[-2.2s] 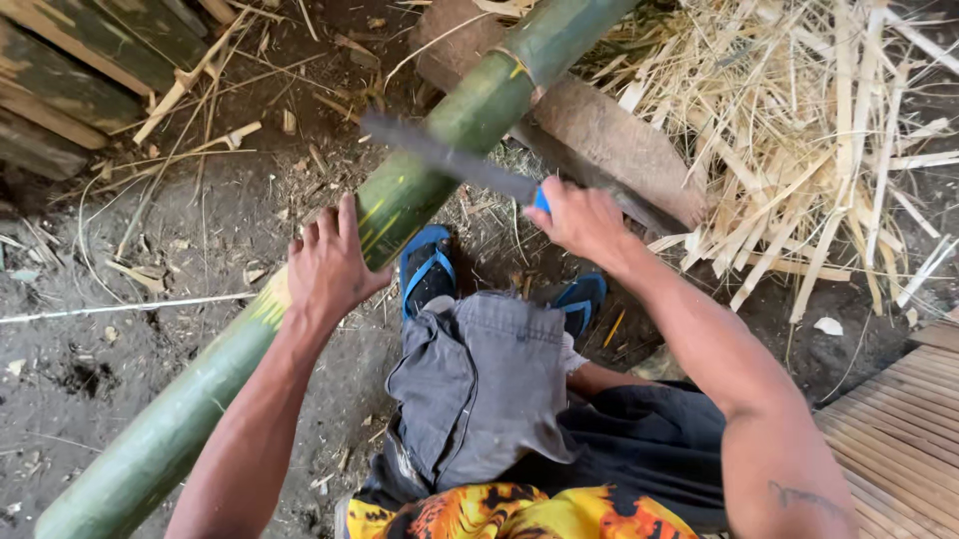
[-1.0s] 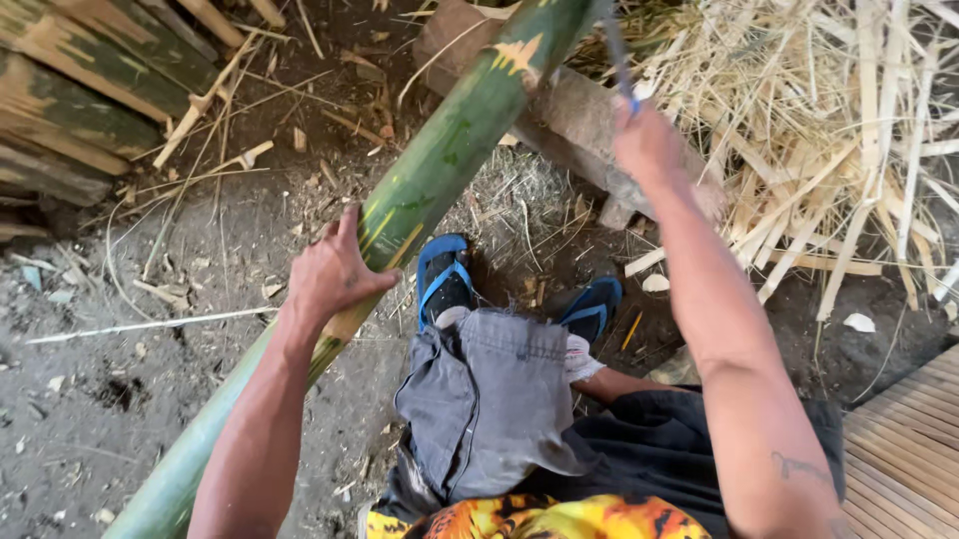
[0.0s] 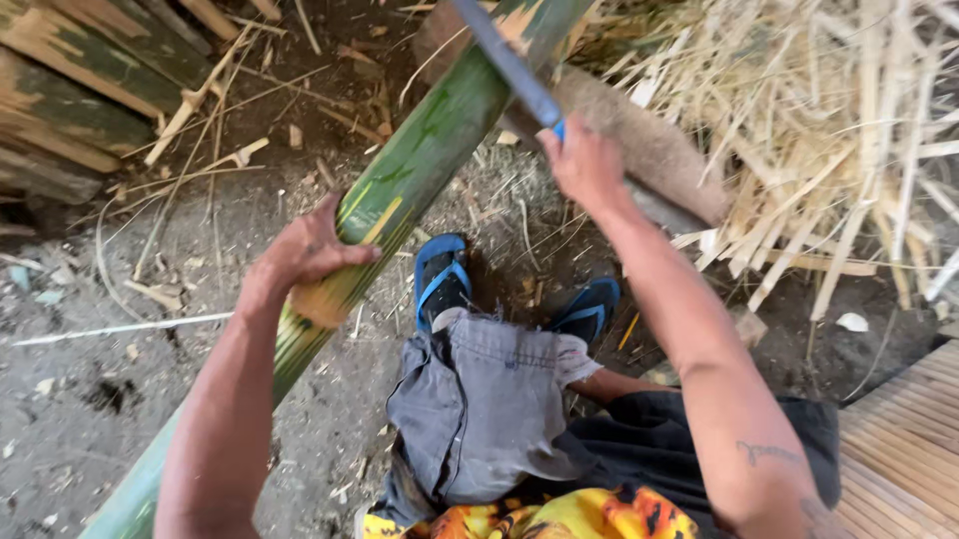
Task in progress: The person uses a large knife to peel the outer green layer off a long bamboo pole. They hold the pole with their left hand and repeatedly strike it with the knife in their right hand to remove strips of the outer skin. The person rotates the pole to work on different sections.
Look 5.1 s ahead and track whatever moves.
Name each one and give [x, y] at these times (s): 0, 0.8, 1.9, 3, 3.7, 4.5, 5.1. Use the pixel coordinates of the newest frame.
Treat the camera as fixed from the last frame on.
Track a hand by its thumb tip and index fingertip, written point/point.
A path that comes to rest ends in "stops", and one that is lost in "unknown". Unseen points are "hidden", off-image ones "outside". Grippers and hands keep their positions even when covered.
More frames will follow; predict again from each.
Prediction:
long green bamboo pole: [364, 232] [352, 221] [376, 229] [400, 257] [406, 255] [424, 245] [429, 243]
large knife with blue handle: [517, 75] [525, 64] [607, 71] [566, 91] [476, 203] [525, 149] [628, 67]
left hand: [376, 258]/[334, 193] [361, 243]/[347, 180] [380, 259]/[358, 196] [415, 291]/[374, 211] [419, 298]/[375, 216] [430, 298]/[381, 217] [437, 300]/[390, 222]
right hand: [543, 136]/[568, 133] [543, 144]/[558, 147] [613, 132]/[628, 143] [602, 152]/[628, 147] [536, 234]/[568, 217] [571, 201]/[604, 200] [641, 127]/[658, 139]

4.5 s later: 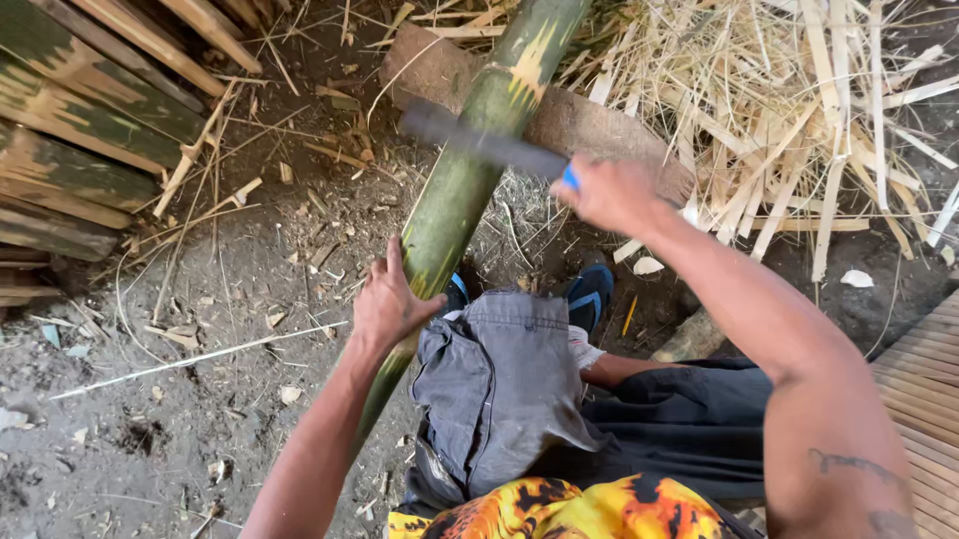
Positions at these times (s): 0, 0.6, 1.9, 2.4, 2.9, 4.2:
long green bamboo pole: [427, 255] [431, 252] [441, 256] [440, 264] [401, 272] [377, 270]
large knife with blue handle: [506, 151] [588, 63] [563, 70] [598, 69] [566, 123] [480, 182]
left hand: [440, 303]/[383, 235] [447, 306]/[393, 238] [459, 308]/[404, 246] [463, 312]/[402, 247] [409, 302]/[378, 255] [393, 302]/[347, 237]
right hand: [556, 191]/[588, 187] [610, 115]/[628, 124] [592, 107]/[620, 112] [611, 119]/[628, 130] [599, 189]/[621, 170] [530, 202]/[555, 187]

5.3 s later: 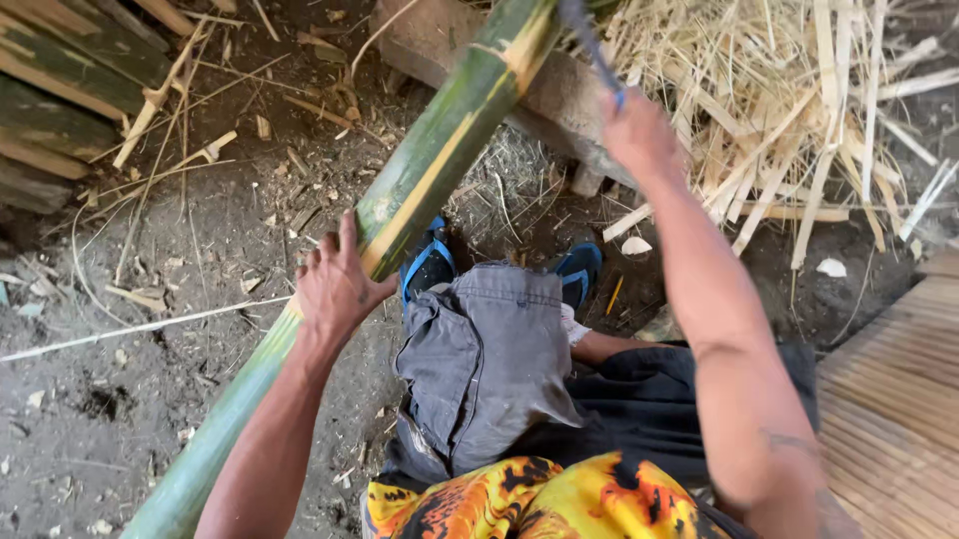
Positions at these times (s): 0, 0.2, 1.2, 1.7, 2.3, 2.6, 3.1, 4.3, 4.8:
long green bamboo pole: [378, 237] [386, 233] [395, 236] [387, 242] [364, 219] [356, 219] [359, 220] [393, 228] [405, 235]
large knife with blue handle: [596, 57] [528, 88] [528, 110] [585, 68] [586, 44] [438, 161] [455, 167] [457, 167] [495, 120]
left hand: [397, 281]/[342, 210] [405, 281]/[347, 209] [415, 283]/[358, 215] [399, 274]/[374, 217] [379, 265]/[324, 183] [372, 259]/[317, 179] [376, 257]/[326, 184] [406, 275]/[354, 195] [419, 286]/[364, 208]
right hand: [599, 96]/[614, 116] [570, 144]/[601, 143] [586, 127]/[610, 124] [602, 136]/[628, 136] [576, 95]/[592, 106] [504, 186]/[531, 171] [527, 170]/[548, 160] [525, 200]/[547, 181] [548, 165]/[570, 164]

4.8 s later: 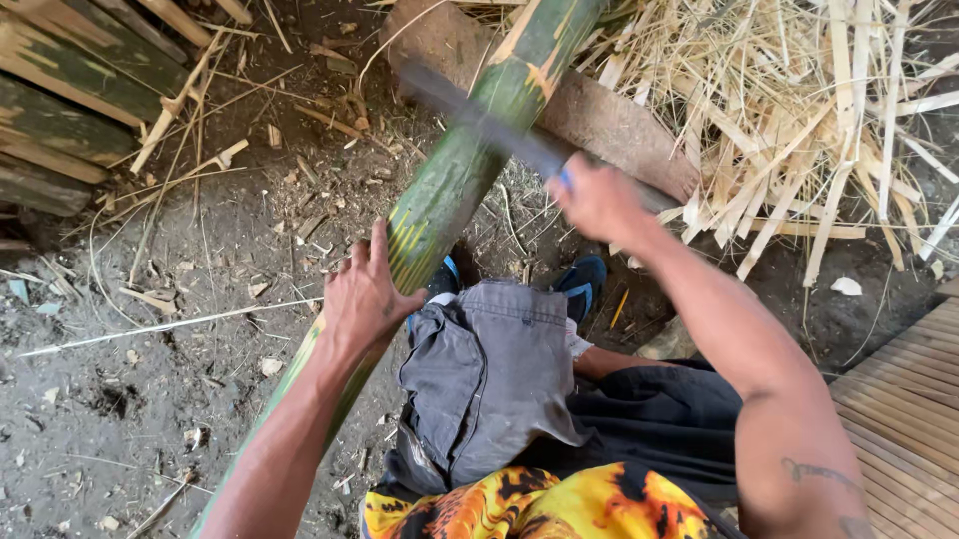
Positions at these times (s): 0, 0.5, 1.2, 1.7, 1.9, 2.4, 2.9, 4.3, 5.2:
long green bamboo pole: [409, 247] [414, 248] [414, 246] [373, 229] [332, 197] [380, 249] [360, 265] [326, 280] [326, 281]
large knife with blue handle: [502, 135] [486, 143] [508, 154] [615, 96] [602, 124] [598, 133] [592, 124] [552, 61] [540, 61]
left hand: [421, 299]/[368, 220] [427, 301]/[379, 223] [423, 299]/[385, 229] [485, 202]/[453, 112] [468, 130]/[432, 37] [456, 233]/[412, 157] [328, 372]/[284, 305] [339, 325]/[282, 269] [340, 323]/[282, 271]
right hand: [553, 181]/[575, 180] [543, 186]/[571, 180] [573, 197]/[596, 181] [617, 165]/[638, 172] [601, 190]/[622, 196] [584, 183]/[593, 200] [574, 190]/[590, 186] [523, 123]/[523, 130] [518, 111]/[520, 107]

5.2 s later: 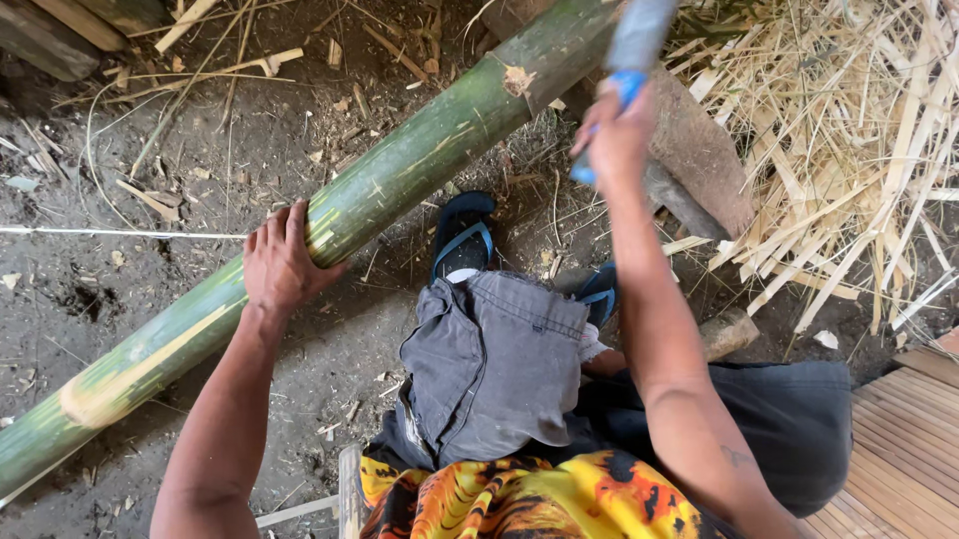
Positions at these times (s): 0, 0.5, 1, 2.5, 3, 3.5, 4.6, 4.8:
long green bamboo pole: [342, 220] [343, 217] [341, 217] [337, 213] [337, 216] [345, 218] [374, 202] [377, 197]
large knife with blue handle: [635, 45] [523, 76] [547, 69] [600, 49] [519, 75] [407, 129] [480, 193] [775, 61]
left hand: [346, 268]/[298, 198] [347, 268]/[299, 199] [347, 268]/[296, 197] [343, 264]/[294, 191] [346, 268]/[298, 193] [347, 273]/[302, 196] [387, 236]/[343, 163] [394, 239]/[348, 165]
right hand: [595, 94]/[598, 90] [542, 144]/[549, 125] [553, 127]/[555, 127] [590, 102]/[594, 99] [527, 134]/[527, 136] [454, 198]/[466, 198] [542, 232]/[571, 206] [737, 113]/[732, 126]

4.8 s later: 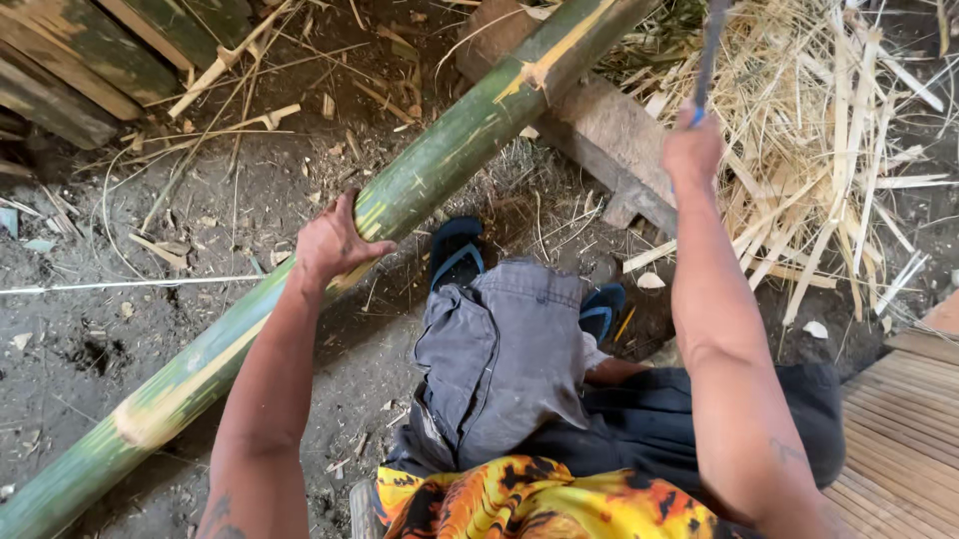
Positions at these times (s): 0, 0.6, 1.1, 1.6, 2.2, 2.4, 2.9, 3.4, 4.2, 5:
long green bamboo pole: [375, 214] [383, 219] [380, 220] [385, 219] [395, 225] [396, 229] [400, 227] [402, 230] [404, 231] [409, 227]
large knife with blue handle: [707, 63] [687, 76] [623, 95] [622, 93] [616, 82] [548, 122] [595, 100] [603, 97] [491, 203] [554, 140]
left hand: [394, 251]/[345, 188] [397, 259]/[351, 198] [393, 260]/[350, 199] [392, 260]/[350, 203] [408, 263]/[363, 210] [400, 273]/[361, 219] [406, 268]/[367, 210] [411, 269]/[370, 212] [410, 267]/[369, 217] [412, 271]/[374, 222]
right hand: [683, 108]/[682, 122] [672, 113]/[663, 140] [619, 139]/[633, 149] [624, 140]/[638, 154] [624, 142]/[648, 148] [570, 177]/[600, 176] [607, 160]/[633, 164] [609, 149]/[635, 160] [554, 226]/[580, 207] [591, 194]/[623, 192]

